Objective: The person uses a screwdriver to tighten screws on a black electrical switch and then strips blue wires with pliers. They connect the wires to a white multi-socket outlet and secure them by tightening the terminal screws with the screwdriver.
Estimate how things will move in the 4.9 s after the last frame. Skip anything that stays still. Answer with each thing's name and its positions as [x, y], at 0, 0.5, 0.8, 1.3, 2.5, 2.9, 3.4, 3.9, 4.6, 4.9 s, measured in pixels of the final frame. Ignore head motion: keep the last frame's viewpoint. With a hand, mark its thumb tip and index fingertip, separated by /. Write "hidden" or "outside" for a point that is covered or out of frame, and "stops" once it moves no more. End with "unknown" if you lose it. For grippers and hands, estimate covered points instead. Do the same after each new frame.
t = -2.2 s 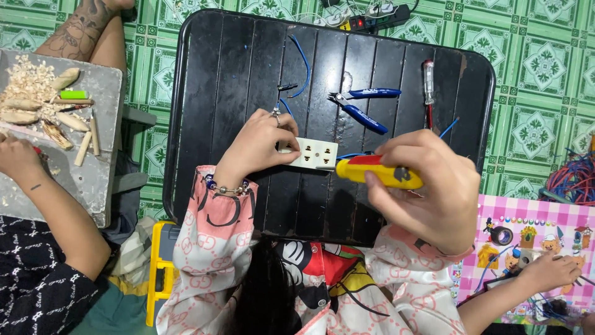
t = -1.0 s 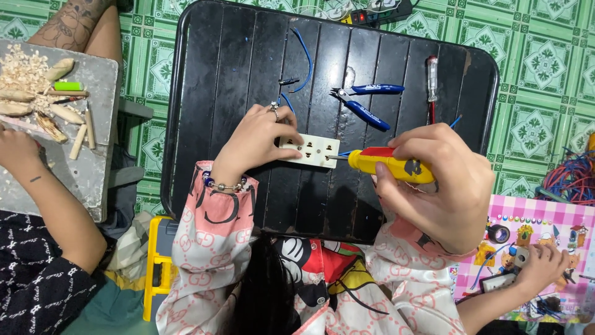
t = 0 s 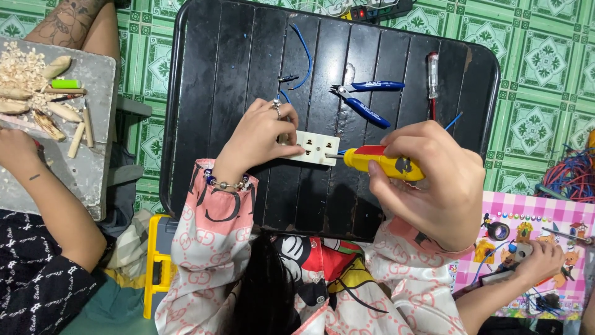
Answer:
yellow and red screwdriver: [377, 162] [376, 162] [376, 162] [373, 162] [365, 151] [361, 151] [363, 144] [362, 147] [366, 151] [360, 146]
left hand: [300, 150]/[289, 144] [301, 146]/[292, 145] [298, 152]/[302, 139] [298, 145]/[294, 144] [263, 85]/[257, 70] [276, 100]/[288, 81] [316, 172]/[328, 132] [317, 170]/[326, 139] [318, 168]/[326, 139] [325, 167]/[326, 135]
right hand: [373, 166]/[388, 152] [371, 166]/[385, 153] [370, 167]/[385, 151] [368, 166]/[381, 155] [360, 154]/[372, 141] [358, 152]/[368, 141] [352, 150]/[361, 118] [360, 171]/[351, 146] [347, 160]/[366, 130] [357, 167]/[348, 142]

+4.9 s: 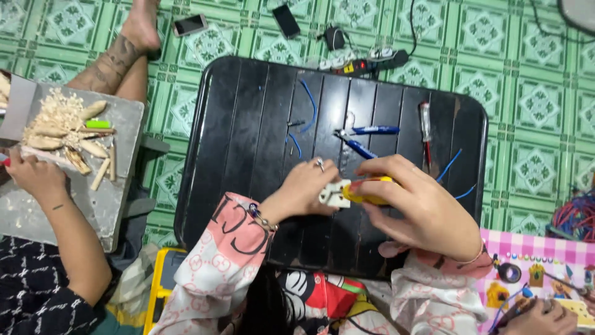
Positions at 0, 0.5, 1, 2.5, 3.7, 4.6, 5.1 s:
yellow and red screwdriver: [366, 191] [379, 202] [376, 219] [377, 213] [382, 214] [390, 223] [402, 226]
left hand: [334, 208]/[335, 178] [332, 220]/[335, 188] [337, 222]/[335, 187] [341, 227]/[337, 188] [327, 216]/[332, 195] [331, 202]/[327, 200] [332, 212]/[332, 198]
right hand: [363, 209]/[355, 187] [368, 219]/[387, 190] [378, 242]/[378, 212] [367, 229]/[385, 205] [382, 225]/[387, 218] [399, 238]/[417, 238] [411, 235]/[425, 235]

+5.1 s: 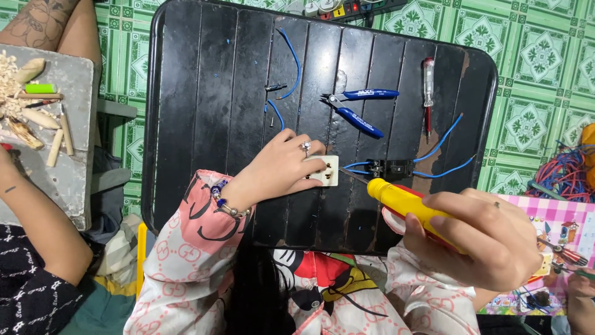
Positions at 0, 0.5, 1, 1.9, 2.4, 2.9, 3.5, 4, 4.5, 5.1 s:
yellow and red screwdriver: [402, 204] [403, 205] [407, 208] [436, 141] [461, 127] [478, 113] [470, 129] stops
white multi-socket outlet: [316, 171] [317, 171] [323, 180] [324, 181] [324, 181] [324, 181] [324, 181] [324, 181] [315, 175] [323, 176]
left hand: [320, 181]/[320, 166] [315, 175]/[316, 170] [322, 174]/[319, 171] [311, 146]/[307, 141] [310, 132]/[310, 126] [356, 146]/[355, 147] [268, 104]/[267, 103] [340, 189]/[336, 142] [311, 178]/[322, 143] [294, 178]/[316, 147]
right hand: [412, 213]/[430, 216] [413, 213]/[433, 219] [410, 218]/[438, 224] [469, 135]/[495, 140] [518, 125]/[520, 128] [516, 118]/[512, 116] [514, 120]/[512, 122] [511, 121]/[510, 122] stops

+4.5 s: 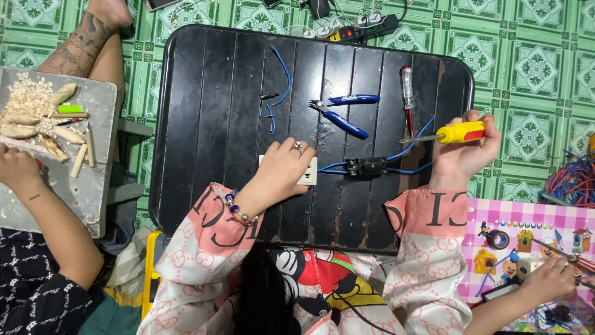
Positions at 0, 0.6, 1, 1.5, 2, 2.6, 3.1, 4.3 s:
yellow and red screwdriver: [452, 134] [451, 134] [449, 134] [443, 135] [441, 134] [439, 133] [434, 134] [433, 134]
white multi-socket outlet: [296, 170] [301, 170] [301, 170] [297, 168] [295, 166] [287, 173] [279, 161] [285, 140]
left hand: [304, 184]/[312, 150] [288, 183]/[306, 153] [287, 182]/[299, 160] [284, 184]/[295, 154] [281, 179]/[292, 153] [277, 192]/[292, 157] [278, 182]/[295, 156] [272, 175]/[286, 133]
right hand: [489, 123]/[488, 123] [488, 122]/[487, 122] [487, 121]/[486, 122] [484, 121]/[485, 121] [483, 119]/[485, 118] [478, 117]/[481, 117] [474, 118]/[477, 117] [474, 115]/[476, 117]

